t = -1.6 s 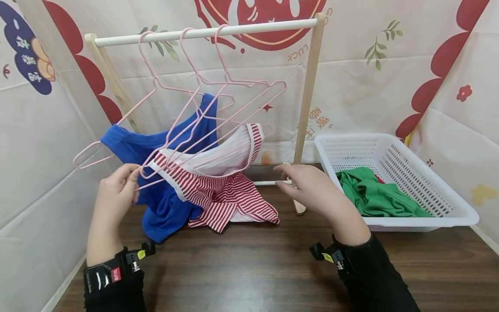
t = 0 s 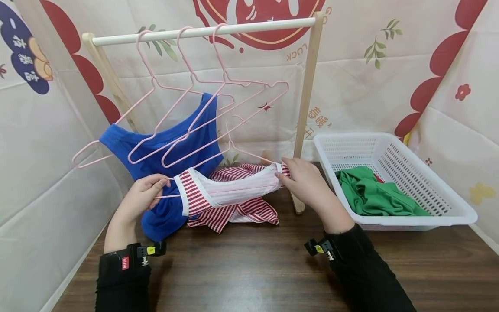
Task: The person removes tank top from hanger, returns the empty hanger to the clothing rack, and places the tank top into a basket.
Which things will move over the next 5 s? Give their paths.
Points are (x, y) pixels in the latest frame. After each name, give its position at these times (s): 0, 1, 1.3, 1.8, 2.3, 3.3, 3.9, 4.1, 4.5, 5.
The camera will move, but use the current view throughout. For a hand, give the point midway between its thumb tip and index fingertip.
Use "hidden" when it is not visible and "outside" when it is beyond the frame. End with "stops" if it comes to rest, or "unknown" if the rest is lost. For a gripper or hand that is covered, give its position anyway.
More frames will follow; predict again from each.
red and white striped tank top: (232, 194) (237, 198) (238, 198) (236, 198) (238, 198) (245, 201) (242, 197) (243, 197) (243, 199) (246, 204)
pink wire hanger: (232, 159) (247, 169) (251, 168) (256, 166) (266, 165) (287, 157) (301, 152) (304, 151) (305, 149) (297, 153)
left hand: (176, 182) (194, 187) (198, 186) (197, 186) (203, 187) (211, 164) (193, 152) (191, 155) (193, 158) (207, 162)
right hand: (288, 166) (299, 187) (301, 184) (302, 179) (293, 169) (302, 152) (314, 147) (318, 147) (317, 145) (310, 148)

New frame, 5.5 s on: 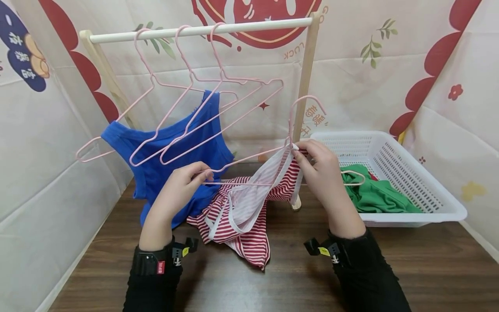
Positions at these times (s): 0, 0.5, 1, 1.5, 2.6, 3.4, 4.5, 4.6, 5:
red and white striped tank top: (245, 208) (245, 207) (245, 210) (246, 210) (247, 211) (248, 218) stops
pink wire hanger: (285, 156) (284, 154) (271, 149) (253, 143) (231, 138) (221, 123) (227, 103) (230, 99) (240, 91)
left hand: (220, 172) (212, 169) (195, 167) (180, 165) (157, 165) (147, 161) (170, 151) (174, 149) (188, 139)
right hand: (301, 150) (301, 148) (306, 149) (310, 148) (320, 147) (316, 158) (296, 175) stops

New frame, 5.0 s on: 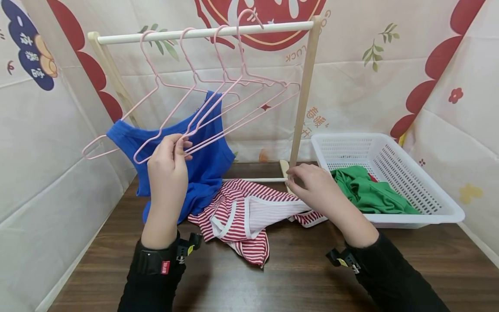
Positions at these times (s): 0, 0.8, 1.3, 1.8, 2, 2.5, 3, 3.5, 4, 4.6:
pink wire hanger: (242, 93) (253, 95) stops
left hand: (192, 139) (207, 134) (212, 136) (212, 137) (215, 139) (227, 153) (238, 169) (240, 178) stops
right hand: (294, 178) (290, 183) (289, 184) (289, 185) (288, 186) (282, 190) (270, 203) (257, 217) (249, 230) (251, 235)

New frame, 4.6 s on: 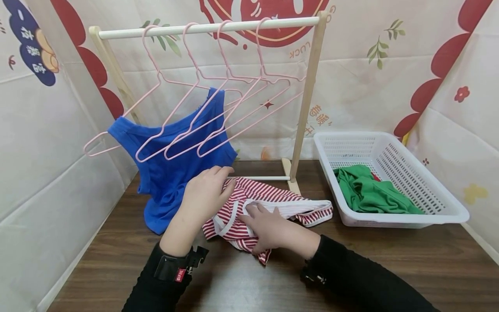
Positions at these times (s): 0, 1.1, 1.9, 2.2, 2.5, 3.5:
red and white striped tank top: (245, 212) (247, 209) (249, 209) (254, 204) (261, 195) (282, 175)
right hand: (252, 233) (259, 211) (271, 205) (279, 194) (284, 183) (316, 150)

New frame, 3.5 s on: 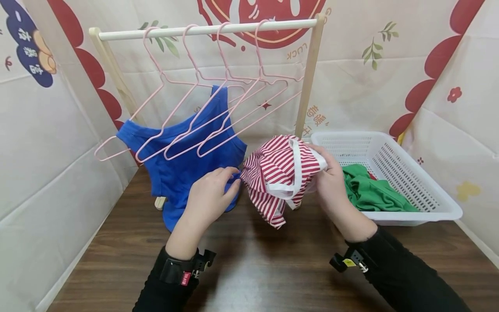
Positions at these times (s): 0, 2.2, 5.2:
red and white striped tank top: (281, 175) (353, 134) (343, 162)
left hand: (247, 177) (260, 181) (271, 187)
right hand: (314, 150) (383, 103) (340, 152)

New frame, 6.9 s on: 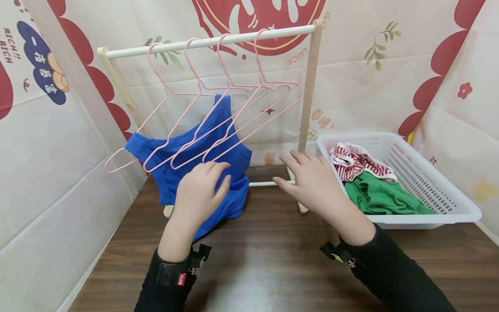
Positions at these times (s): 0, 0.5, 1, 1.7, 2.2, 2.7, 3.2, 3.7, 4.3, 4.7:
blue tank top: (198, 159) (198, 159) (198, 159) (198, 159) (198, 159) (205, 171) (206, 170) (209, 169) (201, 166) (199, 172)
pink wire hanger: (168, 107) (168, 107) (168, 107) (168, 107) (168, 107) (173, 107) (177, 107) (181, 104) (167, 100) (166, 108)
left hand: (236, 170) (210, 159) (173, 151) (144, 152) (138, 152) (141, 157) (144, 159) (149, 157) (133, 160) (129, 165)
right hand: (285, 167) (273, 169) (271, 177) (271, 178) (271, 180) (270, 184) stops

